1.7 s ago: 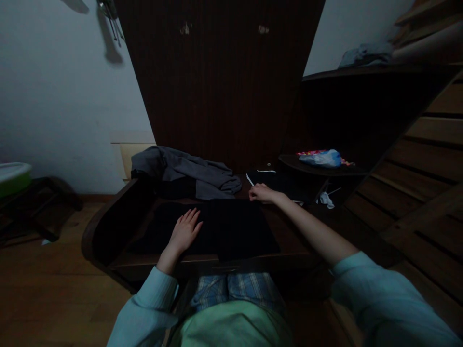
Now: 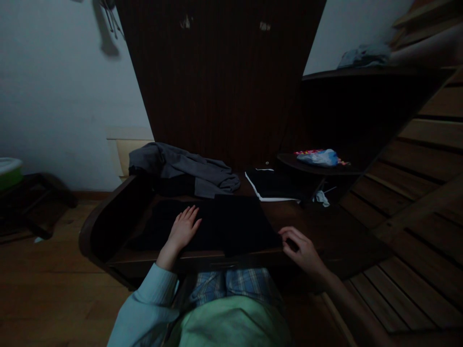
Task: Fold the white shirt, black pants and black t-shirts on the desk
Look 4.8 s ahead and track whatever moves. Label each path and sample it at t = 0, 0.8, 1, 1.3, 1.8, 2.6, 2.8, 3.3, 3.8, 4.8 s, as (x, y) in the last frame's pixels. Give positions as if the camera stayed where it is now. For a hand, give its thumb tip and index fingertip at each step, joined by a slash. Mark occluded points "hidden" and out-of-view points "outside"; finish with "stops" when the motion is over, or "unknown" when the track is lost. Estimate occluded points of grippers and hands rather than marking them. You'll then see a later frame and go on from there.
black t-shirt with white LIFE print: (210, 226) (210, 225) (211, 224) (211, 225) (216, 228) (217, 233) (219, 231) (218, 231) (218, 230) (221, 227)
left hand: (200, 220)/(199, 209) (200, 220)/(199, 210) (200, 220)/(198, 210) (201, 220)/(200, 210) (213, 210)/(219, 204) (221, 225)/(220, 226) (222, 214)/(223, 215) (220, 216)/(220, 214) (221, 216)/(224, 210) (224, 215)/(227, 214)
right hand: (284, 243)/(283, 246) (251, 196)/(250, 198) (253, 193)/(252, 194) (235, 203)/(225, 203) (227, 212)/(217, 214) (235, 211)/(230, 214) (235, 208)/(230, 211) (224, 210)/(224, 209) (226, 210)/(226, 212) (279, 241)/(277, 244)

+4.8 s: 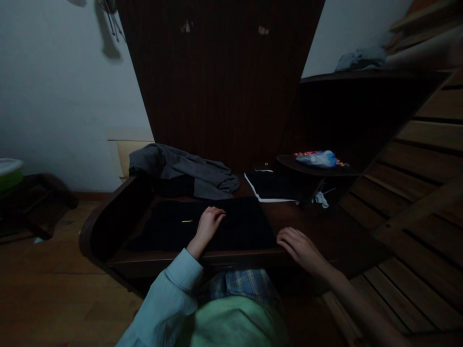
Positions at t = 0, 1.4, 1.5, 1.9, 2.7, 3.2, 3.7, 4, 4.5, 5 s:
black t-shirt with white LIFE print: (220, 227) (219, 231) (219, 231) (208, 217) (208, 221) (208, 222) (205, 228) (203, 227) (212, 228) (235, 211)
left hand: (223, 216)/(226, 215) (221, 218)/(224, 218) (221, 217)/(224, 218) (231, 229)/(227, 233) (228, 239)/(226, 247) (226, 243)/(228, 244) (181, 244)/(186, 237) (155, 232)/(145, 224) (176, 209)/(177, 197) (267, 248)/(270, 219)
right hand: (278, 241)/(276, 245) (224, 202)/(228, 204) (223, 207)/(228, 207) (223, 204)/(226, 204) (224, 196)/(221, 194) (220, 207)/(216, 203) unknown

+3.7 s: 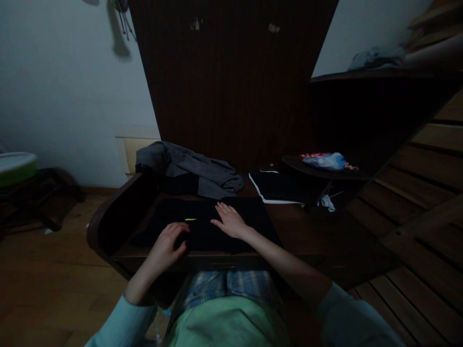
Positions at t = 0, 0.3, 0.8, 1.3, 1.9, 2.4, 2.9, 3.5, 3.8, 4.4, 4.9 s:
black t-shirt with white LIFE print: (208, 227) (206, 226) (215, 227) (238, 212) (253, 225) (254, 230) (236, 217) (228, 214) stops
left hand: (184, 242)/(189, 236) (159, 229)/(149, 221) (180, 207)/(181, 196) (270, 250)/(275, 220) (222, 213)/(231, 205) (231, 214)/(225, 211) (216, 227)/(216, 223) (206, 228)/(203, 229) (202, 225)/(200, 228) (203, 236)/(194, 229) (203, 236)/(190, 234)

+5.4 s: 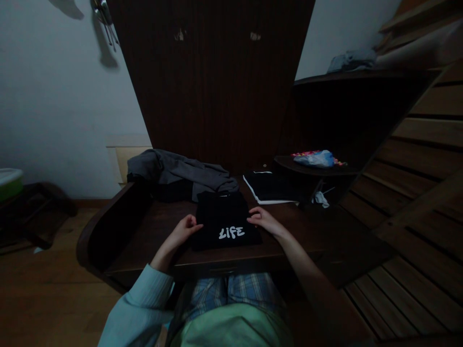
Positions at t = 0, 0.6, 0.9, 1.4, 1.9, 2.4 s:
black t-shirt with white LIFE print: (225, 219) (225, 218) (224, 219) (224, 216) (224, 217) (231, 238)
left hand: (205, 225)/(195, 225) (202, 216)/(191, 214) (206, 205)/(196, 204) (204, 197)/(195, 196) (203, 200)/(198, 195) (210, 213)/(202, 211)
right hand: (246, 220)/(250, 214) (243, 212)/(245, 204) (240, 199)/(243, 193) (238, 195)/(243, 195) (239, 196)/(239, 193) (242, 211)/(241, 204)

